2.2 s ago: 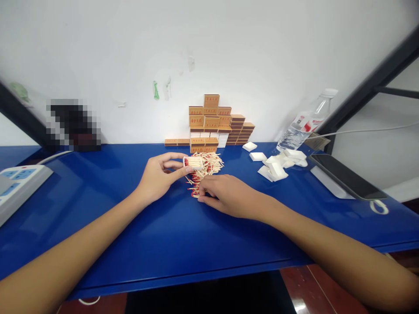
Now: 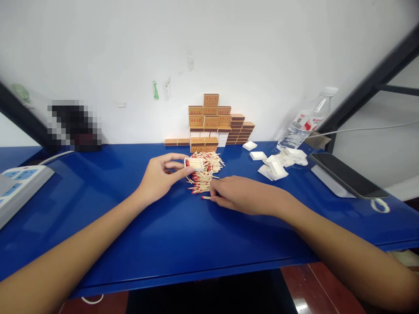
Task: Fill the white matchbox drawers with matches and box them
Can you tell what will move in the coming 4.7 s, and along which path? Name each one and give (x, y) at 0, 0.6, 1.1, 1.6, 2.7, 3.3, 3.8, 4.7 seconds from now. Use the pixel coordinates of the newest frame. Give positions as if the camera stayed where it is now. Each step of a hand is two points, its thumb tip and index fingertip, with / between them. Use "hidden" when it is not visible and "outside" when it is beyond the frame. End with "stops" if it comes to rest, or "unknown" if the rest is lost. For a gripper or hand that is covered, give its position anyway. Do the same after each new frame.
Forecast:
white matchbox drawer: (194, 163) (203, 176) (201, 173) (193, 162) (195, 165) (201, 174) stops
small bunch of red-tipped matches: (208, 198) (205, 176) (202, 173) hidden hidden hidden hidden hidden
small bunch of red-tipped matches: hidden hidden hidden (203, 190) (211, 168) (204, 172) (204, 173) hidden
left hand: (195, 168)/(189, 160) (204, 185)/(201, 171) (202, 180)/(198, 168) (193, 167)/(189, 158) (196, 171)/(191, 162) (202, 181)/(198, 169) stops
right hand: (212, 198)/(218, 200) (210, 176)/(211, 175) (208, 173)/(209, 174) (207, 193)/(209, 191) (217, 170)/(223, 172) (209, 172)/(211, 174) stops

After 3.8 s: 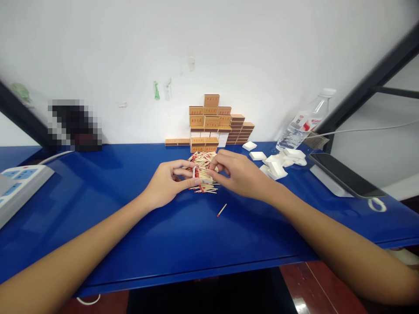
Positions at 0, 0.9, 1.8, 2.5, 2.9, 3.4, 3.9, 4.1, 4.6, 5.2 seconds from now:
white matchbox drawer: (202, 174) (202, 174) (202, 174) (203, 176) (203, 175) (197, 166) (200, 170) (203, 175) stops
single red-tipped match: (222, 210) (222, 210) (222, 210) (222, 210) (222, 210) (222, 211) (212, 182) (206, 175) hidden hidden
left hand: (204, 181)/(199, 169) (203, 181)/(199, 168) (203, 181)/(198, 168) (204, 183)/(201, 169) (204, 182)/(200, 168) (199, 171)/(193, 161) (202, 176)/(195, 165) (205, 182)/(199, 169) stops
right hand: (211, 172)/(214, 174) (211, 171)/(212, 174) (212, 170)/(213, 172) (209, 174)/(205, 175) (209, 172)/(207, 174) (222, 212)/(224, 210) (216, 192)/(218, 193) (209, 175)/(212, 177) (212, 171)/(219, 174) (212, 170)/(217, 172)

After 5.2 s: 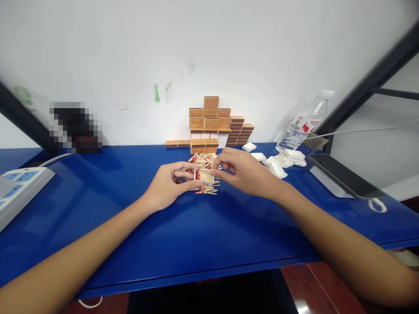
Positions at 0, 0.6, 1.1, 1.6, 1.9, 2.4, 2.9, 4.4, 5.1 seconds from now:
white matchbox drawer: (204, 176) (205, 177) (205, 180) (197, 165) (196, 166) (193, 162) (194, 165) (185, 164) hidden
brown matchbox sleeve: (237, 118) (237, 118) (237, 118) (237, 118) (237, 118) (234, 115) (214, 148) (194, 160) (196, 164)
left hand: (205, 183)/(200, 170) (205, 185)/(201, 171) (207, 188)/(202, 174) (196, 171)/(192, 161) (195, 171)/(191, 161) (192, 168)/(189, 160) (195, 170)/(190, 161) (192, 167)/(187, 156) (194, 167)/(199, 156)
right hand: (212, 171)/(217, 174) (210, 175)/(213, 176) (207, 181)/(210, 183) (234, 144)/(239, 149) (257, 120)/(258, 126) (238, 116)/(245, 120) (221, 143)/(229, 156) (199, 179)/(200, 149) (202, 175)/(196, 158)

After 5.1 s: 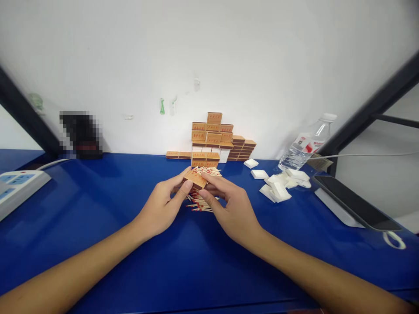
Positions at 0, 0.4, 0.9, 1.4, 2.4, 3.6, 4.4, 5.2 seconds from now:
brown matchbox sleeve: (196, 180) (176, 157) (183, 150) (185, 150) stops
white matchbox drawer: hidden hidden hidden hidden (253, 187) (200, 219) (204, 217) (207, 215)
small bunch of red-tipped matches: hidden hidden hidden hidden hidden (214, 206) (214, 206) (208, 214)
left hand: (194, 182)/(199, 170) (178, 162)/(173, 155) (183, 153)/(182, 150) (179, 149)/(176, 151) (195, 189)/(194, 183) (193, 228)/(190, 216) (197, 226)/(192, 216) (201, 222)/(194, 214)
right hand: (202, 191)/(197, 173) (213, 177)/(208, 165) (227, 168)/(221, 167) (239, 159)/(232, 160) (238, 187)/(242, 185) (218, 209)/(224, 206) (223, 212)/(228, 211) (210, 218)/(217, 218)

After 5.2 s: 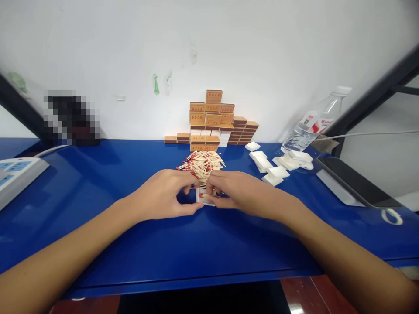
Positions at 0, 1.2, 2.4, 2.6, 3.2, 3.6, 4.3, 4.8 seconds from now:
white matchbox drawer: (205, 197) (209, 178) (207, 175) (207, 175) (207, 177) (207, 177) (199, 163) (205, 174)
small bunch of red-tipped matches: (206, 196) (207, 178) hidden hidden hidden hidden hidden hidden
left hand: (199, 204)/(193, 196) (203, 187)/(202, 173) (205, 185)/(199, 170) (205, 184)/(200, 170) (205, 187)/(204, 173) (205, 187)/(203, 174) (197, 172)/(191, 161) (201, 184)/(198, 168)
right hand: (208, 200)/(215, 200) (211, 166)/(219, 172) (218, 174)/(215, 177) (214, 174)/(214, 180) (210, 181)/(215, 182) (211, 180)/(216, 183) (215, 191)/(220, 193) (219, 173)/(222, 176)

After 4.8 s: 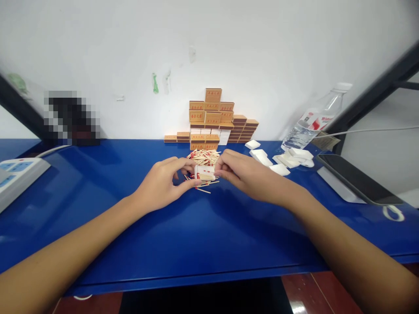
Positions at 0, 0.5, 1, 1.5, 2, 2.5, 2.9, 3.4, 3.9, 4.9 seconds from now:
white matchbox drawer: (205, 173) (206, 173) (206, 172) (202, 164) (196, 156) (207, 172) (201, 163) (200, 163) stops
single red-tipped match: hidden hidden hidden hidden hidden hidden (222, 183) (219, 180) (211, 163) hidden
left hand: (201, 182)/(198, 166) (206, 181)/(203, 165) (206, 179)/(201, 166) (200, 170)/(195, 159) (194, 162)/(189, 154) (205, 178)/(200, 164) (199, 169)/(194, 158) stops
right hand: (219, 171)/(222, 175) (214, 176)/(217, 177) (216, 169)/(216, 172) (217, 164)/(218, 168) (216, 180)/(218, 182) (212, 168)/(212, 169) (218, 165)/(220, 168) (224, 178)/(226, 181) (219, 164)/(221, 167) (227, 176)/(228, 179)

